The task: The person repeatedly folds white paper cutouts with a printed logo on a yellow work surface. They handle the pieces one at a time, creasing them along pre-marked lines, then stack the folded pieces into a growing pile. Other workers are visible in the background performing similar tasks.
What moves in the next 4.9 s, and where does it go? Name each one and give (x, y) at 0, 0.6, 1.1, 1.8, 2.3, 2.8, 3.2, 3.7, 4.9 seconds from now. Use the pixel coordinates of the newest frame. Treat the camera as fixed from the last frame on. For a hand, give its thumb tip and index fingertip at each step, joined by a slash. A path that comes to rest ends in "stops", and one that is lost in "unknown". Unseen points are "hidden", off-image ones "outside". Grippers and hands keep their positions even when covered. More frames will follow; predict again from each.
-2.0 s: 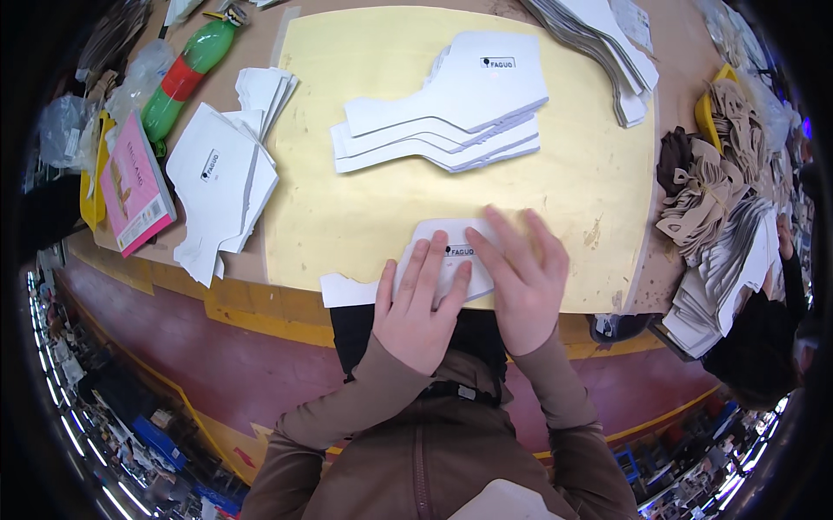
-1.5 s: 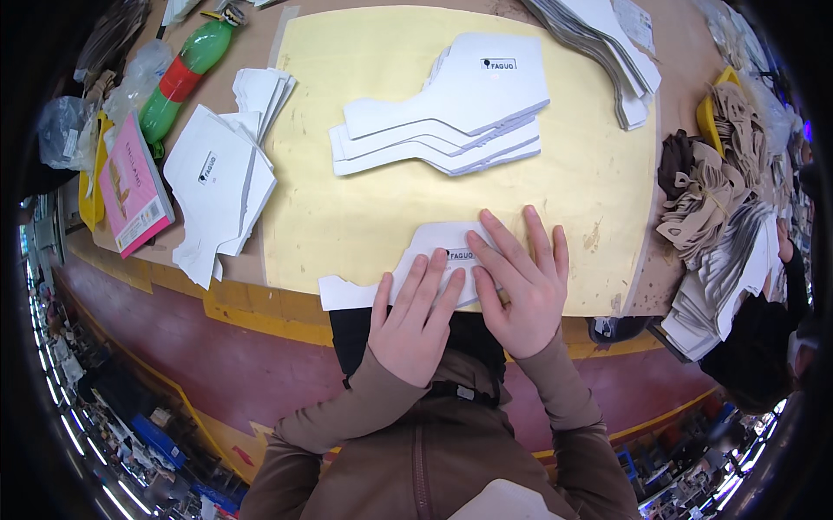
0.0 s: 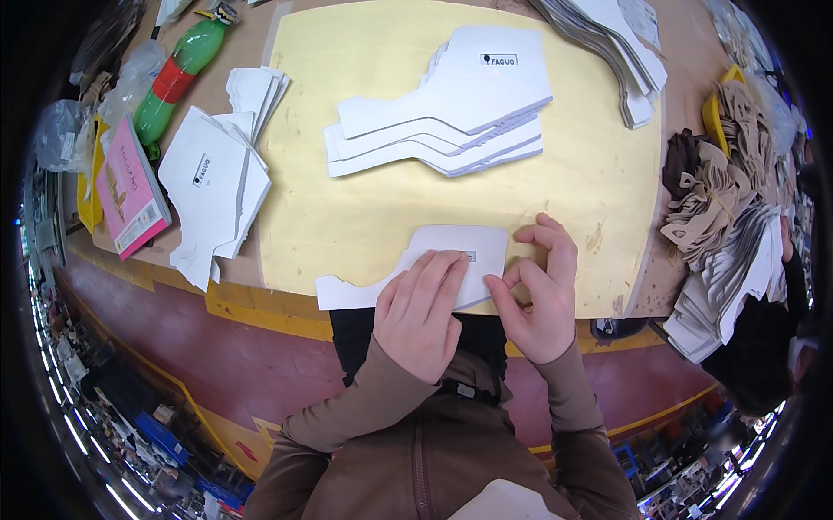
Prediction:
white logo cutout: (449, 266) (444, 265) (447, 266) (453, 296) (460, 318) (463, 328) (457, 331) (457, 292) (440, 321)
left hand: (437, 317)/(461, 259) (439, 322)/(463, 272) (454, 315)/(448, 262) (401, 294)/(425, 261) (432, 309)/(440, 280) (441, 309)/(454, 278) (438, 300)/(436, 254) (420, 298)/(423, 269) (420, 311)/(427, 321)
right hand: (494, 279)/(512, 287) (494, 281)/(483, 241) (513, 266)/(519, 231) (481, 302)/(484, 247) (511, 289)/(493, 290) (506, 280)/(505, 256) (486, 299)/(513, 222) (443, 319)/(462, 312) (451, 312)/(461, 322)

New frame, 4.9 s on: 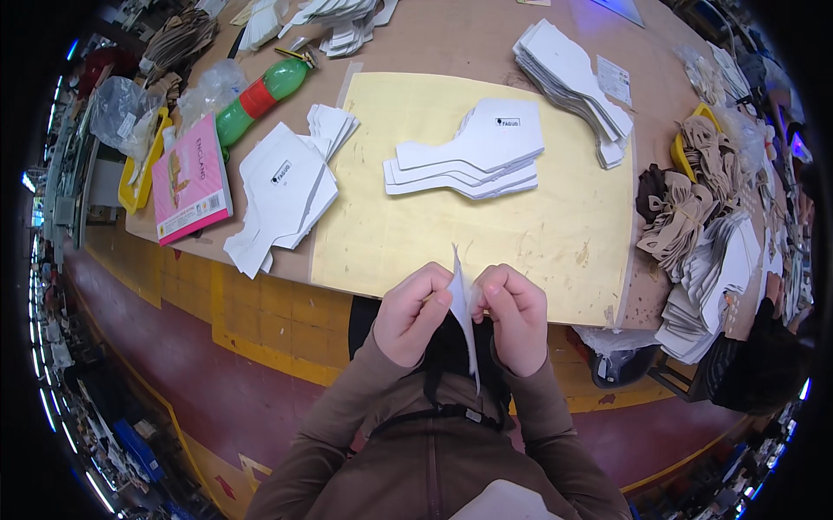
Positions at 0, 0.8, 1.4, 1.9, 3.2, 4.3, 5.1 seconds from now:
white logo cutout: (462, 305) (457, 286) (455, 263) (456, 266) (291, 187) (264, 177) (264, 177)
white logo cutout: (491, 136) (491, 136) (491, 136) (491, 136) (491, 136) (443, 263) (445, 268)
small FAGUO logo label: (508, 122) (508, 122) (508, 122) (508, 122) (508, 122) (457, 254) (456, 259)
left hand: (447, 294)/(451, 308) (438, 287)/(442, 291) (452, 314)/(469, 296) (457, 310)/(466, 272) (265, 213)/(261, 194) (420, 257)/(427, 233) (430, 297)/(453, 272)
right hand: (471, 297)/(478, 307) (456, 314)/(459, 299) (527, 293)/(520, 283) (474, 319)/(474, 282) (497, 265)/(555, 241) (506, 285)/(520, 260) (479, 290)/(474, 274)

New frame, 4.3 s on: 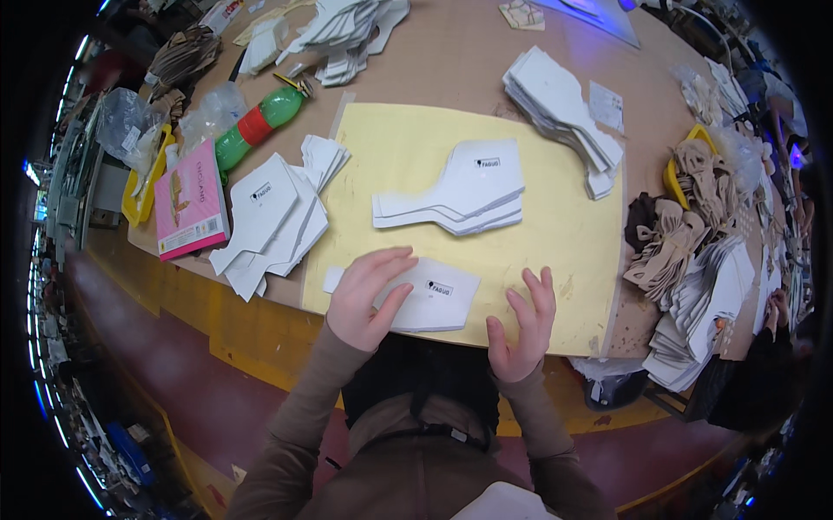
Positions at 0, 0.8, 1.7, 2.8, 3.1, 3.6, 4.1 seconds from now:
white logo cutout: (427, 295) (432, 298) (415, 302) (393, 306) (399, 302) (423, 302) (415, 307)
small FAGUO logo label: (440, 287) (442, 289) (418, 291) (390, 297) (396, 293) (433, 294) hidden
left hand: (405, 288)/(412, 265) (417, 325)/(439, 302) (421, 339)/(427, 328) (394, 343)/(397, 334) (413, 339)/(412, 326) (449, 339)/(453, 330) (430, 356)/(426, 348)
right hand: (490, 316)/(504, 292) (464, 320)/(459, 305) (448, 322)/(439, 301) (416, 346)/(408, 332) (427, 339)/(425, 326) (457, 330)/(464, 325) (443, 347)/(436, 335)

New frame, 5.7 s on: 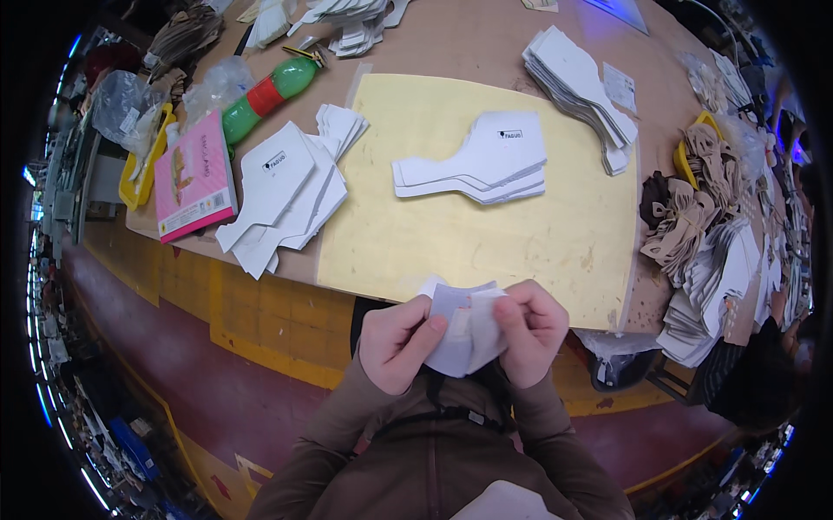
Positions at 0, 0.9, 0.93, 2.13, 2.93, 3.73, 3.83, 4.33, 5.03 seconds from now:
white logo cutout: (452, 330) (464, 315) (466, 310) (495, 306) (489, 295) (404, 315) (389, 318) (423, 287) (443, 276)
small FAGUO logo label: (459, 324) (467, 313) (469, 312) (493, 302) (481, 289) hidden hidden hidden hidden
left hand: (440, 318)/(443, 319) (440, 327)/(438, 323) (444, 329)/(440, 325) (457, 324)/(466, 323) (448, 312)/(453, 324) (401, 330)/(403, 325) (396, 333)/(396, 332) (438, 309)/(422, 315) (452, 308)/(439, 311)
right hand: (497, 294)/(492, 301) (556, 263)/(541, 273) (556, 260)/(542, 271) (575, 243)/(568, 243) (584, 225)/(574, 224) (423, 350)/(422, 318) (419, 354)/(412, 326) (461, 318)/(458, 302) (474, 312)/(477, 301)

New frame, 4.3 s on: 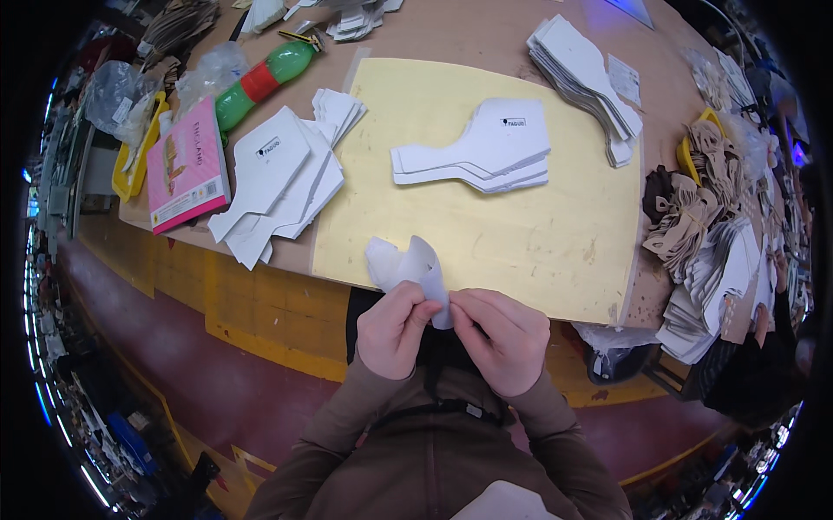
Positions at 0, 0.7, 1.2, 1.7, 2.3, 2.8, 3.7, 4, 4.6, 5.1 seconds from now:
white logo cutout: (422, 278) (443, 266) (444, 265) (450, 270) (454, 279) (426, 326) (442, 332) (449, 329) (461, 287) (463, 280)
small FAGUO logo label: hidden hidden hidden hidden (478, 292) (478, 299) (471, 247) stops
left hand: (437, 301)/(421, 307) (451, 300)/(439, 303) (454, 302)/(442, 303) (458, 308)/(451, 302) (460, 311)/(464, 298) (391, 351)/(398, 327) (450, 342)/(446, 326) (463, 341)/(457, 314) (443, 286)/(436, 277) (450, 272)/(432, 283)
right hand: (461, 310)/(458, 295) (474, 305)/(478, 294) (474, 306)/(477, 300) (475, 304)/(480, 281) (480, 297)/(486, 274) (499, 288)/(490, 286) (472, 344)/(459, 321) (480, 344)/(474, 318) (502, 282)/(510, 279) (504, 269)/(516, 264)

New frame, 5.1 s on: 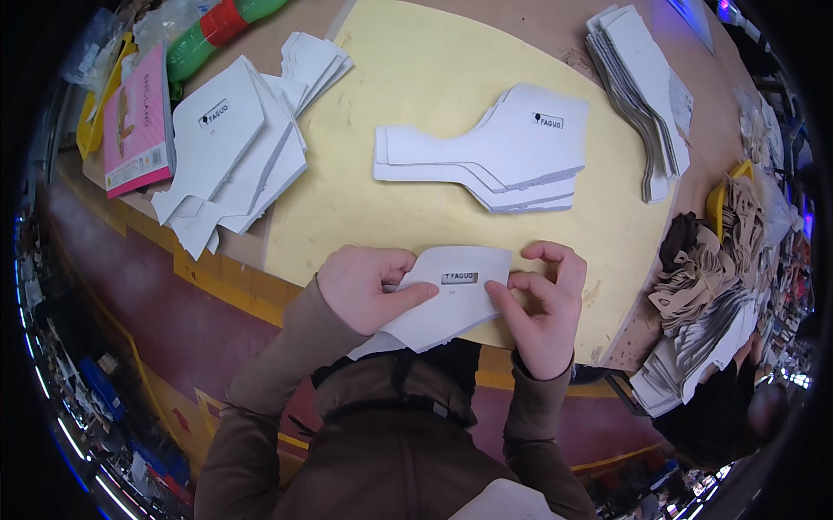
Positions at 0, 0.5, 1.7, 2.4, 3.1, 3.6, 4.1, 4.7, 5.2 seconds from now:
left hand: (429, 288)/(406, 292) (430, 286)/(414, 286) (434, 284)/(408, 288) (433, 285)/(410, 284) (434, 285)/(407, 281) (433, 286)/(413, 270) (424, 275)/(419, 239) (413, 318)/(442, 291) (414, 320)/(446, 288)
right hand: (493, 290)/(507, 288) (491, 290)/(507, 287) (491, 292)/(504, 289) (488, 290)/(506, 291) (482, 287)/(481, 262) (480, 287)/(480, 263) (479, 288)/(480, 262) (478, 288)/(468, 258) (487, 291)/(486, 259)

